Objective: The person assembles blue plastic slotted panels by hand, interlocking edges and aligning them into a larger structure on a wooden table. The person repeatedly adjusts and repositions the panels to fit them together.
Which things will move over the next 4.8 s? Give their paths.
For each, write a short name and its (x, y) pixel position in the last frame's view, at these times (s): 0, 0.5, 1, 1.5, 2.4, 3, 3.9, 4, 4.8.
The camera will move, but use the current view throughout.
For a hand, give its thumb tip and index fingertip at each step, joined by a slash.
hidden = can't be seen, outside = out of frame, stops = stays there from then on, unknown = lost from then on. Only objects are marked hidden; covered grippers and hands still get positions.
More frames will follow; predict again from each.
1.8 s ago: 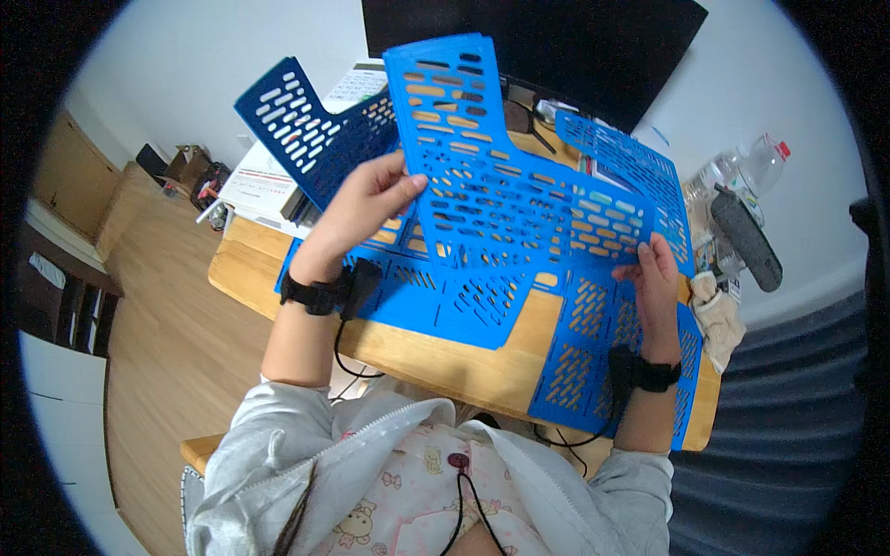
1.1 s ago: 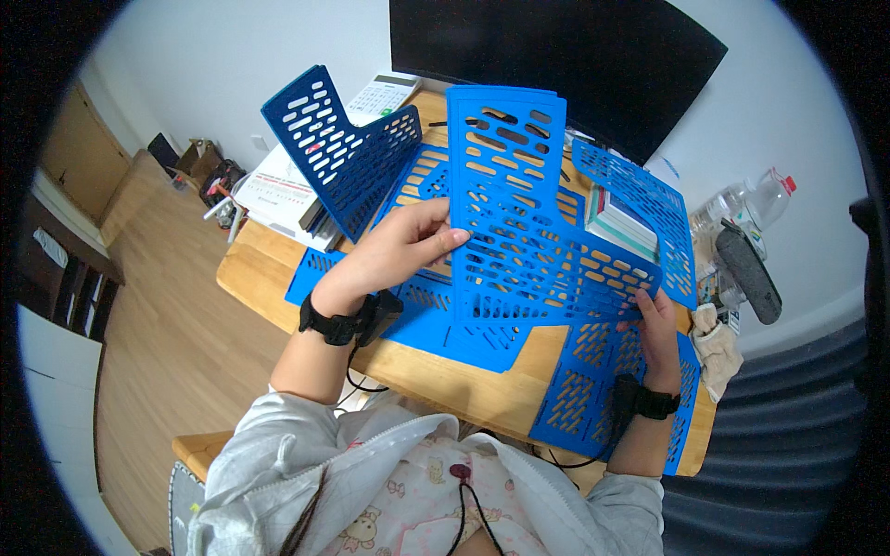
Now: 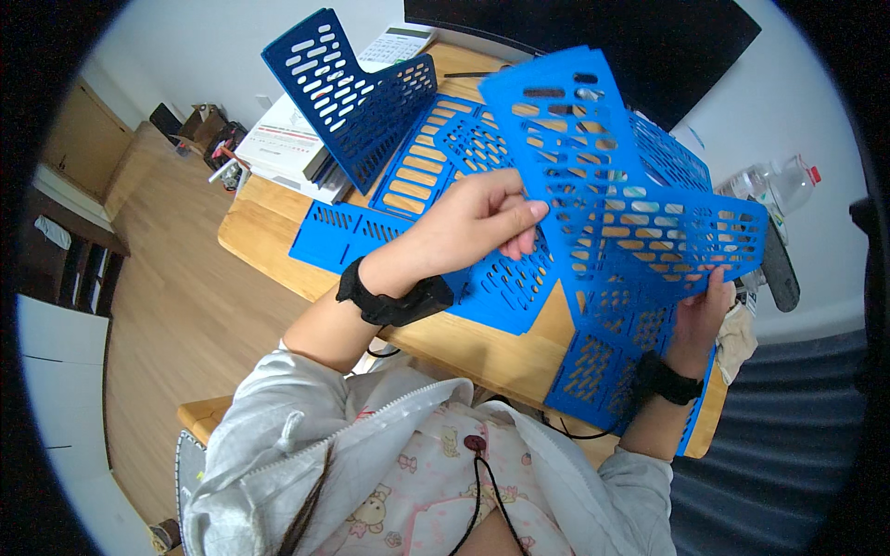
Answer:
blue L-shaped slotted divider panel: (612, 215) (628, 266) (663, 218) (722, 239) (735, 316) (756, 320) (793, 302) (789, 294) (761, 275)
left hand: (542, 207)/(530, 219) (499, 174)/(503, 170) (493, 172)/(483, 191) (569, 237)/(547, 243) (558, 317)/(579, 283) (501, 295)/(528, 253) (500, 308)/(525, 264) (502, 307)/(524, 263) (501, 269)/(515, 231)
right hand: (719, 268)/(713, 256) (737, 274)/(726, 261) (732, 283)/(729, 253) (724, 285)/(734, 249) (717, 334)/(724, 314) (735, 330)/(744, 317) (765, 317)/(776, 304) (758, 312)/(769, 297) (722, 313)/(745, 292)

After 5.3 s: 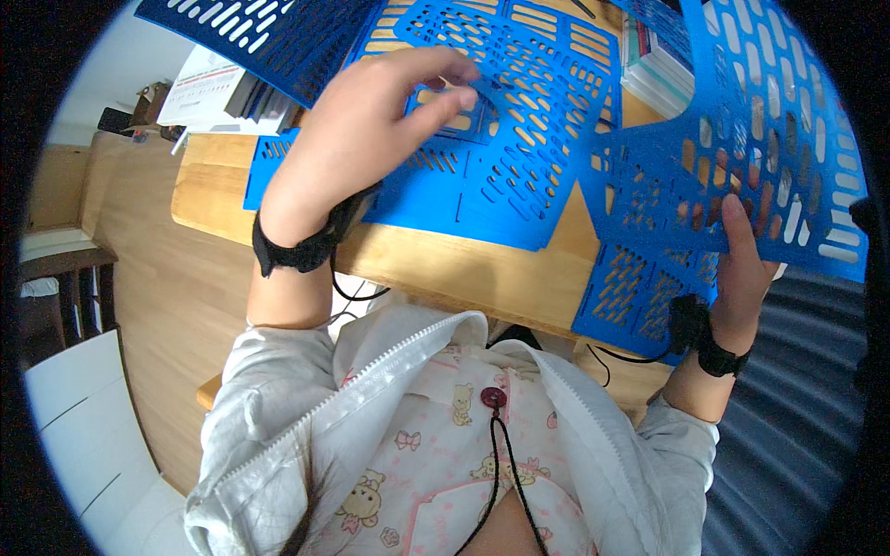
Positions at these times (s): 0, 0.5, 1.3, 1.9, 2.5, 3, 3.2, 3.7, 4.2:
blue L-shaped slotted divider panel: (744, 146) (754, 128) (710, 135) (645, 101) (589, 95) (568, 95) (576, 110) (579, 150) (509, 121)
left hand: (467, 103)/(467, 76) (455, 72)/(455, 62) (493, 99)/(490, 85) (505, 190)/(524, 156) (420, 143)/(433, 126) (383, 118)/(398, 99) (390, 128)/(407, 102) (386, 186)/(429, 149) (311, 38)/(408, 19)
right hand: (727, 195)/(743, 155) (735, 178)/(753, 145) (691, 178)/(698, 137) (631, 176)/(634, 129) (695, 155)/(673, 148) (647, 179)/(638, 196) (660, 168)/(645, 168) (651, 170)/(654, 126) (647, 211)/(625, 144)

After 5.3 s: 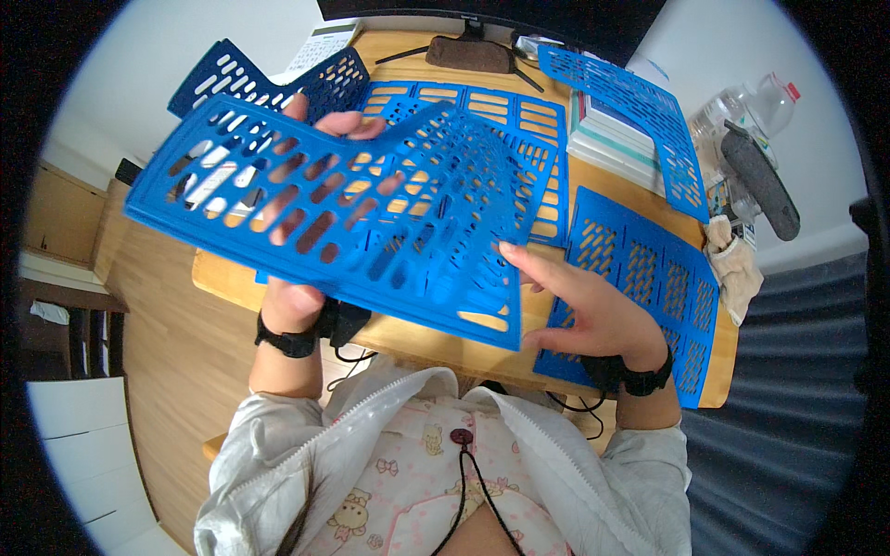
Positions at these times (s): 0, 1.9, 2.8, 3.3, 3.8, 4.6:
blue L-shaped slotted divider panel: (396, 215) hidden hidden (252, 225) (387, 111) (496, 138)
blue L-shaped slotted divider panel: (515, 188) (476, 191) (477, 212) (562, 169) (599, 125) (584, 122)
right hand: (530, 345)/(506, 244) (522, 255)/(464, 239) (512, 288)/(488, 269) (601, 200)/(594, 162) (672, 157)/(667, 130) (599, 149)/(595, 126)

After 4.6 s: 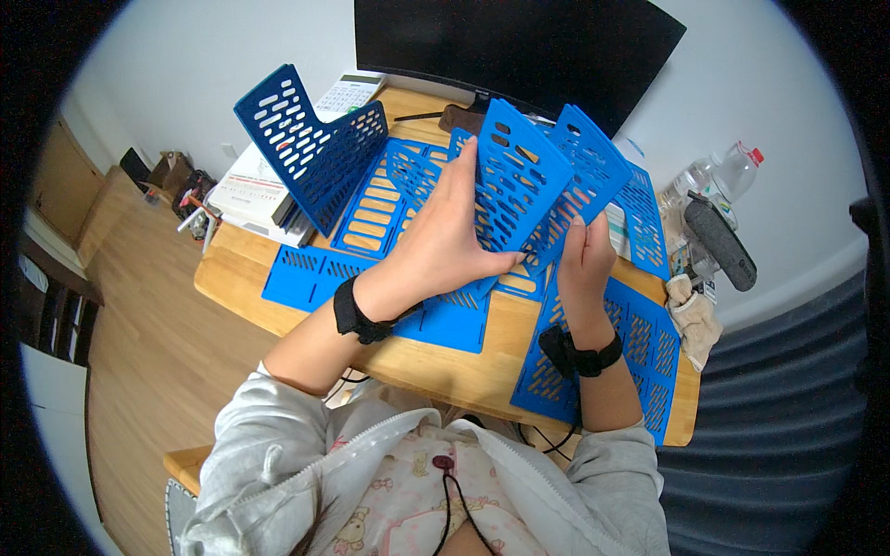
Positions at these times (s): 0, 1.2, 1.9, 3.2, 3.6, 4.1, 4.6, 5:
blue L-shaped slotted divider panel: (567, 195) (579, 202) (586, 200) (595, 194) (600, 192) (615, 166) (624, 158) (617, 141)
right hand: (577, 216)/(576, 198) (582, 214)/(584, 193) (582, 214)/(586, 195) (583, 212)/(586, 190) (584, 213)/(585, 193) (585, 212)/(585, 195) (590, 208)/(594, 220) (580, 209)/(580, 204)

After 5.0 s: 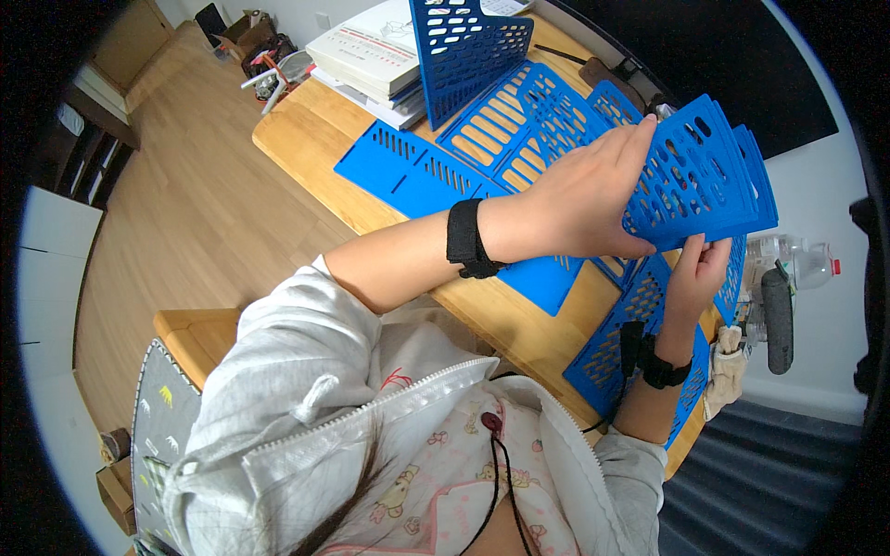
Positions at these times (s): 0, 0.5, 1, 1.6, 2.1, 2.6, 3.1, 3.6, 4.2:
blue L-shaped slotted divider panel: (656, 188) (658, 187) (634, 180) (621, 172) (620, 171) (615, 169) stops
blue L-shaped slotted divider panel: (756, 188) (755, 199) (691, 215) (692, 199) stops
left hand: (644, 245)/(652, 119) (643, 246)/(650, 114) (625, 232)/(631, 99) (613, 236)/(614, 103) (610, 235)/(610, 104) stops

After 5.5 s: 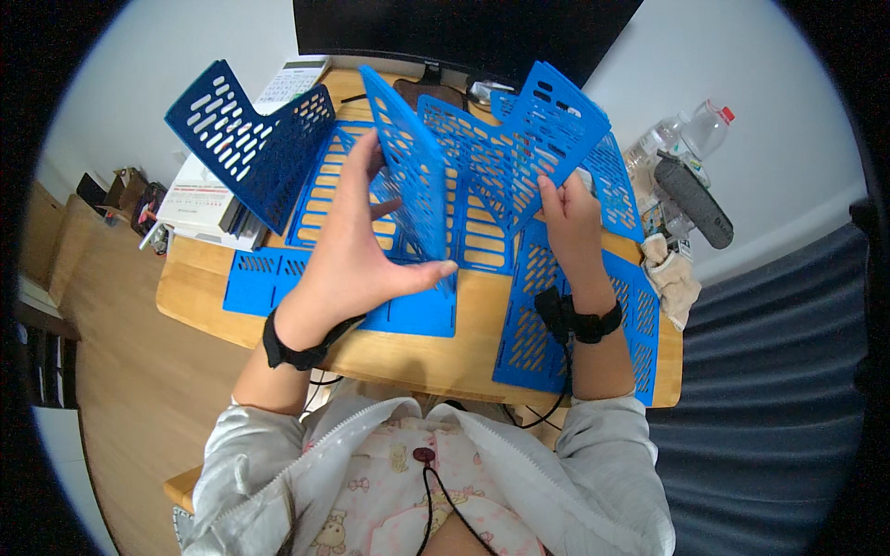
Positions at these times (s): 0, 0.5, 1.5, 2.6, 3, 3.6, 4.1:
blue L-shaped slotted divider panel: (416, 188) (461, 190) (429, 188) (408, 172) (401, 175) (385, 175) (380, 184)
blue L-shaped slotted divider panel: (517, 160) (543, 141) (527, 162) (520, 159) (515, 159) (518, 169) (512, 174)
left hand: (444, 266)/(378, 130) (473, 251)/(428, 124) (453, 251)/(394, 123) (439, 226)/(390, 102) (432, 223)/(377, 103) (410, 225)/(361, 117) (404, 219)/(360, 118)

